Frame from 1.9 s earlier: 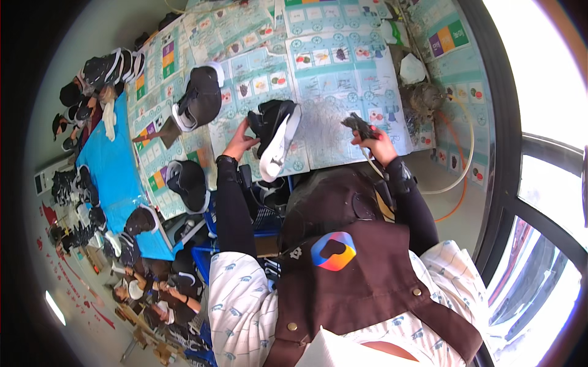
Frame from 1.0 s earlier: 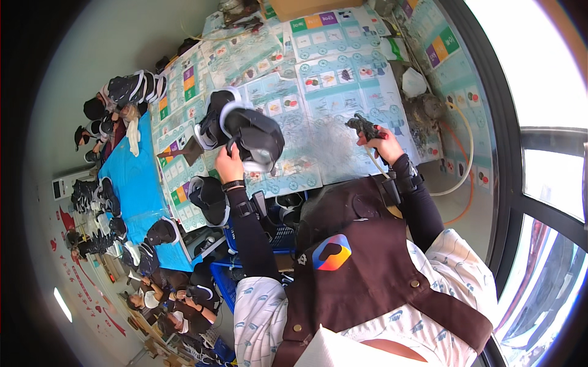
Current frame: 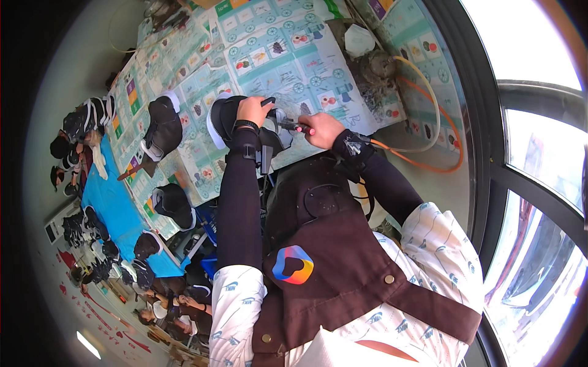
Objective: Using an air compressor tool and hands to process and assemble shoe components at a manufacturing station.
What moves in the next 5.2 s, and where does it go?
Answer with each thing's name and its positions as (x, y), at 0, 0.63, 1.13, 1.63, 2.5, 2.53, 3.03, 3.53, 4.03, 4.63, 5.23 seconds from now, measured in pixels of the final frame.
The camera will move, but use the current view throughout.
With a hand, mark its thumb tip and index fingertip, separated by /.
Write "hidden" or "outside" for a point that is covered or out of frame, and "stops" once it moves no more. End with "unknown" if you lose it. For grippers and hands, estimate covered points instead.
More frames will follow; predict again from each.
air spray gun with hoses: (296, 127) (303, 134) (301, 135) (293, 121) (289, 126) (289, 127) (284, 138) (283, 142) stops
stack of black shoe uppers: (246, 124) (246, 125) (237, 133) (228, 115) (226, 122) (226, 122) (230, 144) (226, 148) (228, 151) (233, 154) (233, 152)
left hand: (273, 101)/(265, 100) (276, 103)/(267, 102) (255, 115)/(250, 110) (254, 102)/(249, 102) (255, 112)/(248, 109) (254, 114)/(248, 110) (251, 149)/(243, 143) (251, 153)/(243, 140) (252, 158)/(244, 146) (257, 168)/(249, 155) (257, 165)/(249, 154)
right hand: (307, 129)/(303, 126) (316, 137)/(311, 132) (310, 141)/(306, 136) (303, 127)/(297, 120) (295, 131)/(292, 128) (295, 132)/(292, 128) (290, 140)/(288, 137) (290, 142)/(288, 140) (289, 142)/(288, 140) (288, 147)/(285, 144) (291, 147)/(288, 143)

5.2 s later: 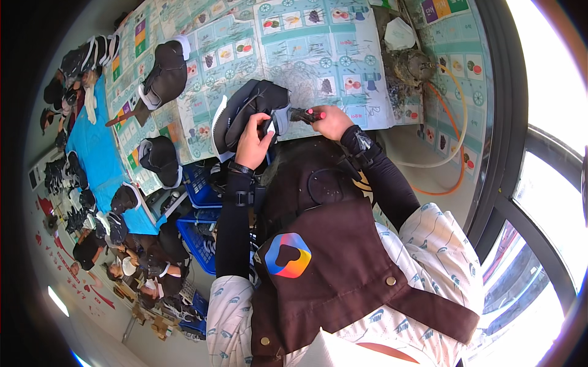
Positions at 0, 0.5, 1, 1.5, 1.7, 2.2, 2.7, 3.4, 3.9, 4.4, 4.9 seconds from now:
air spray gun with hoses: (306, 116) (305, 123) (307, 116) (306, 115) (306, 114) (302, 114) (303, 110) (334, 91) (347, 78) (358, 87) (358, 87)
stack of black shoe uppers: (249, 111) (249, 110) (248, 110) (248, 110) (248, 110) (248, 110) (246, 110) (226, 104) (238, 94) (250, 96) (240, 112)
left hand: (272, 130)/(266, 116) (272, 129)/(266, 114) (271, 128)/(266, 113) (271, 128)/(266, 113) (271, 128)/(266, 113) (271, 128)/(266, 113) (270, 126)/(264, 112) (210, 113)/(211, 97) (203, 110)/(202, 95) (205, 118)/(202, 100) (194, 134)/(192, 119)
right hand: (314, 119)/(309, 115) (316, 131)/(313, 127) (314, 120)/(312, 117) (313, 122)/(310, 118) (313, 118)/(310, 115) (310, 117)/(307, 113) (310, 113)/(308, 111) (336, 103)/(334, 97) (347, 90)/(354, 75) (281, 72)/(287, 70) (267, 77)/(278, 78)

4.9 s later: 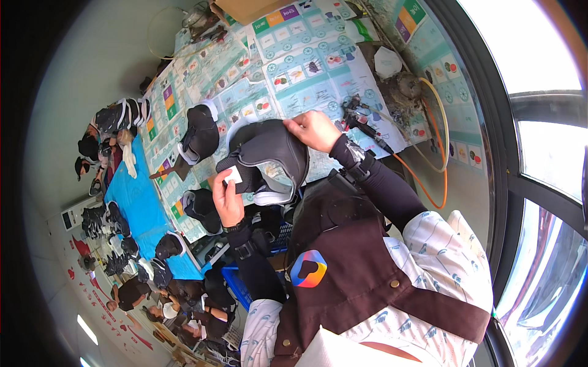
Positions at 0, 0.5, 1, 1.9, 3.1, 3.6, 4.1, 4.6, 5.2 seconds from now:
air spray gun with hoses: (358, 120) (358, 120) (358, 120) (329, 124) (330, 134) (333, 137) (339, 135) (342, 127) (338, 142)
stack of black shoe uppers: (266, 159) (256, 151) (261, 139) (272, 140) (277, 136) (278, 136) (279, 136) (276, 135) (269, 137)
left hand: (231, 180)/(228, 168) (223, 175)/(218, 159) (230, 167)/(226, 153) (249, 142)/(245, 138) (253, 142)/(249, 135) (254, 141)/(250, 133) (254, 142)/(249, 133) (250, 143)/(246, 134) (240, 144)/(241, 128)
right hand: (282, 128)/(292, 127) (287, 151)/(290, 125) (279, 149)/(292, 122) (336, 135)/(329, 127) (338, 141)/(334, 134) (342, 144)/(337, 138) (348, 142)/(344, 136) (352, 137)/(348, 131) (345, 148)/(341, 142)

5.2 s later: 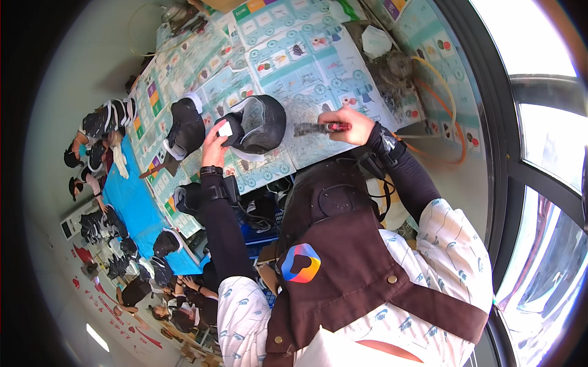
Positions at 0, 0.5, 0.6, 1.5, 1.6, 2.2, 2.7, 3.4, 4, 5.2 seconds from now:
air spray gun with hoses: (324, 128) (331, 128) (331, 129) (321, 125) (322, 121) (332, 120) (327, 119) (351, 85) (333, 96) (350, 99)
stack of black shoe uppers: (254, 125) (253, 123) (251, 123) (254, 123) (255, 123) (254, 126) (246, 128) (233, 184) hidden hidden
left hand: (225, 135)/(225, 118) (221, 133)/(222, 118) (219, 131)/(219, 117) (226, 127)/(232, 125) (227, 127)/(233, 125) (223, 130)/(226, 126) (214, 137)/(212, 125) (223, 199)/(224, 196) (100, 261)/(93, 248) (183, 147)/(180, 146)
right hand: (333, 133)/(329, 126) (342, 133)/(336, 127) (343, 132)/(337, 127) (335, 127)/(323, 122) (335, 126)/(326, 120) (343, 123)/(337, 116) (335, 129)/(328, 119) (343, 103)/(338, 96) (322, 108)/(319, 102) (357, 164)/(358, 153)

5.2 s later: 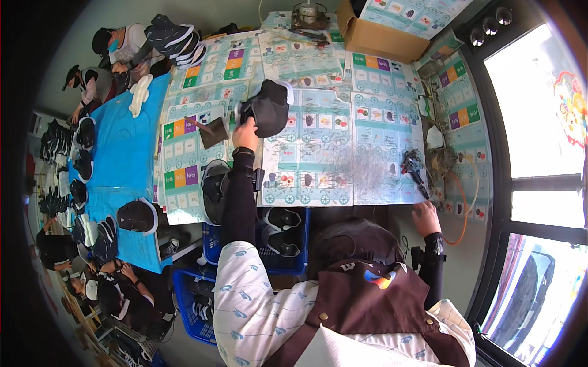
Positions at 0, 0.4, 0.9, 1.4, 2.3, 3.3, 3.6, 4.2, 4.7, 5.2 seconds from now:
air spray gun with hoses: (413, 167) (413, 167) (413, 167) (413, 167) (413, 167) (413, 167) (413, 167) (413, 167) (407, 163) (401, 170)
stack of black shoe uppers: (266, 110) (278, 142) (343, 195) (344, 199) (350, 194) (373, 153) (357, 163) (347, 166) (349, 166) (340, 166)
left hand: (254, 126)/(252, 122) (277, 142)/(270, 135) (334, 183)/(327, 169) (325, 185)/(322, 179) (325, 167)/(327, 169) (342, 155)/(346, 149) (330, 160)/(325, 149) (338, 159)/(322, 153) (340, 158)/(323, 153) (328, 162)/(321, 158)
right hand: (415, 212)/(417, 204) (361, 187)/(360, 158) (358, 173)/(354, 160) (355, 178)/(353, 171) (360, 167)/(356, 158) (380, 153)/(374, 144) (370, 184)/(372, 171) (365, 190)/(364, 194) (403, 169)/(406, 158) (398, 180)/(394, 174)

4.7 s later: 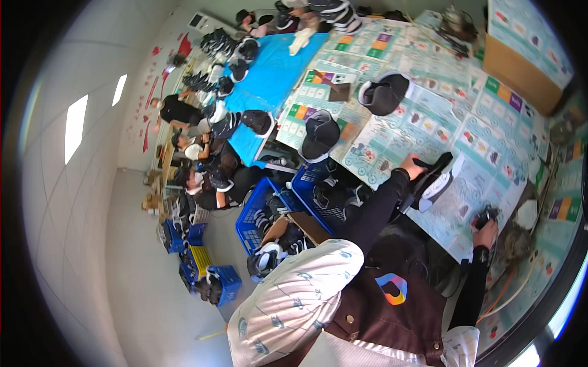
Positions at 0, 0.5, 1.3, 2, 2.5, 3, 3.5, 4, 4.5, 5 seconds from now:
air spray gun with hoses: (484, 219) (462, 212) (451, 214) (462, 216) (449, 221) (445, 222) (449, 223) (470, 222) (453, 216) (454, 219)
stack of black shoe uppers: (432, 182) (426, 177) (427, 177) (427, 179) (427, 179) (427, 180) (425, 180) (436, 170) (424, 175) (423, 175)
left hand: (426, 169)/(417, 156) (416, 166)/(415, 160) (419, 164)/(413, 153) (419, 166)/(413, 154) (419, 166)/(412, 155) (419, 167)/(413, 156) (412, 160)/(410, 158) (419, 155)/(419, 152) (406, 163)/(409, 159) (411, 158)/(414, 147)
right hand: (480, 225)/(490, 217) (458, 223)/(460, 216) (450, 218)/(450, 213) (458, 223)/(458, 219) (449, 224)/(448, 218) (444, 225)/(443, 219) (448, 227)/(446, 222) (460, 230)/(463, 223) (448, 220)/(449, 213) (448, 224)/(449, 218)

